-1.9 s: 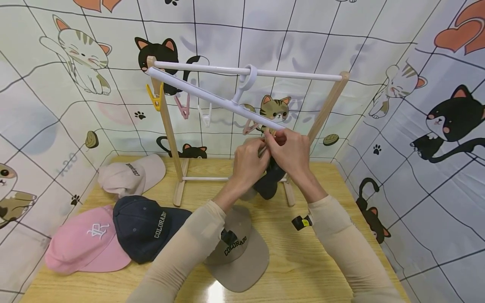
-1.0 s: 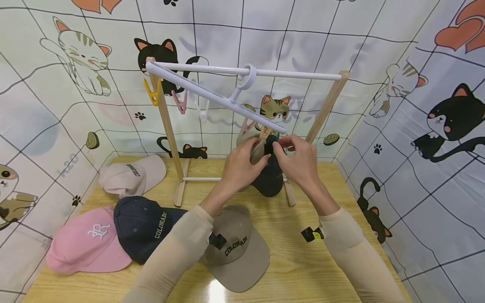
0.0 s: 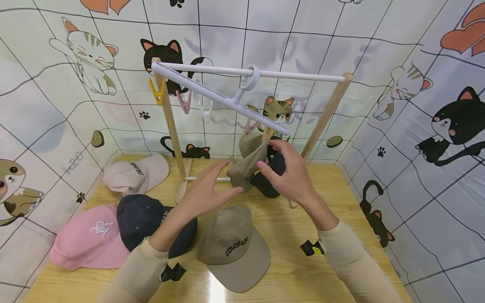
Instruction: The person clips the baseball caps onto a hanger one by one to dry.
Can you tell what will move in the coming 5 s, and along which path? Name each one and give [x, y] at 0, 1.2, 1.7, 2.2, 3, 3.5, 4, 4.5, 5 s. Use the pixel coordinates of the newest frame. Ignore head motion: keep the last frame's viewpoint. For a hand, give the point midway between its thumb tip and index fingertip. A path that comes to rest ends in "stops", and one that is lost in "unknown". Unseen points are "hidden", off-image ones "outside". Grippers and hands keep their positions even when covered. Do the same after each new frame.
white clip hanger: [231, 104] [231, 104] [231, 104] [233, 105] [242, 109] [244, 110] [249, 110] stops
khaki Colorado baseball cap: [235, 247] [235, 247] [236, 248] [235, 248] [234, 249] [234, 249] [235, 248] [232, 229] [235, 206]
left hand: [238, 175] [223, 222] [224, 223] [224, 223] [225, 223] [230, 222] [233, 223] [238, 207] [235, 181]
right hand: [267, 153] [253, 137] [253, 129] [250, 125] [259, 120] [260, 119] [264, 122] stops

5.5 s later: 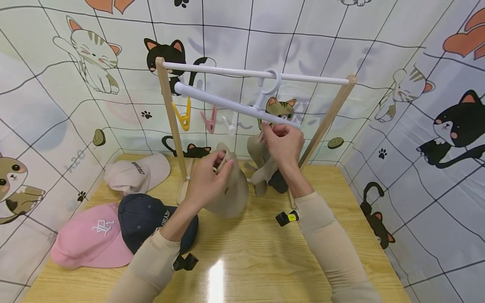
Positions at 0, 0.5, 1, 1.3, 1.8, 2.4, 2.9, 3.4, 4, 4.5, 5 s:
khaki Colorado baseball cap: [231, 189] [235, 177] [237, 175] [242, 166] [246, 172] [248, 177] [250, 178] stops
left hand: [234, 162] [238, 143] [245, 144] [249, 147] [253, 150] [255, 149] [257, 150] [259, 148] stops

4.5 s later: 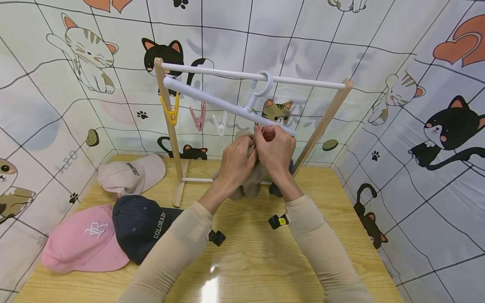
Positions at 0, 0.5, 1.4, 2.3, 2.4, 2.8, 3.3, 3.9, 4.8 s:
khaki Colorado baseball cap: [249, 180] [250, 181] [251, 181] [252, 175] [252, 175] [252, 159] [247, 160] [244, 164] [236, 172]
left hand: [259, 147] [259, 147] [258, 148] [259, 145] [259, 146] [259, 149] [242, 152] [217, 163] [161, 190]
right hand: [262, 130] [262, 130] [263, 129] [267, 128] [268, 129] [271, 132] [267, 135] [263, 140] [251, 141]

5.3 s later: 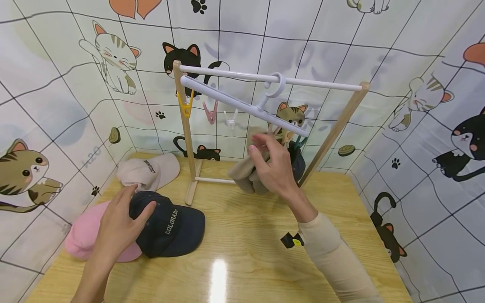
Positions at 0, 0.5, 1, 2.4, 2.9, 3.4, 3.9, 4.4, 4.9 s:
navy Colorado baseball cap: [166, 226] [167, 225] [168, 224] [175, 224] [175, 225] [174, 226] [174, 225] [177, 223] [183, 221]
left hand: [148, 194] [141, 200] [145, 207] [152, 205] [152, 206] [151, 206] [152, 206] [154, 204] [162, 201]
right hand: [255, 142] [249, 138] [245, 135] [235, 121] [231, 118] [228, 116] [226, 114] [231, 116] [231, 119]

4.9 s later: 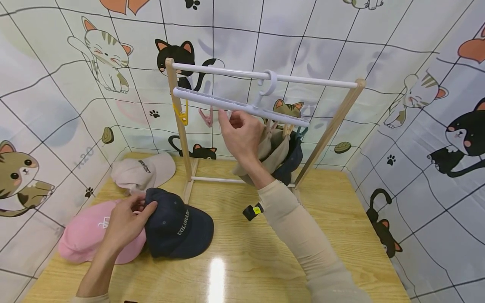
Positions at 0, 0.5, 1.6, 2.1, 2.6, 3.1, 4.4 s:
navy Colorado baseball cap: [176, 225] [176, 219] [194, 197] [202, 192] [213, 186] [220, 180] [227, 174]
left hand: [157, 201] [170, 193] [199, 170] [209, 164] [221, 158] [227, 154] [234, 146]
right hand: [226, 117] [227, 120] [233, 122] stops

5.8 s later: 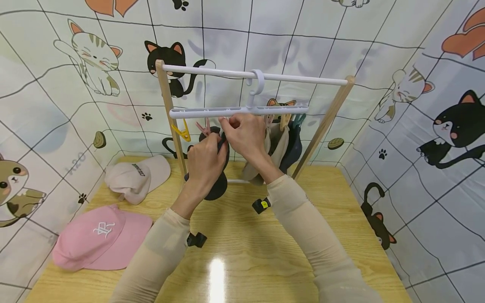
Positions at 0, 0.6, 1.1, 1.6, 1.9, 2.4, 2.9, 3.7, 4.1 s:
left hand: [225, 142] [225, 144] [226, 141] [226, 141] [226, 144] [216, 154] [188, 169] [134, 182] [100, 195]
right hand: [226, 124] [224, 126] [221, 123] [227, 122] [230, 122] [233, 124] [228, 129] [212, 131] [209, 130]

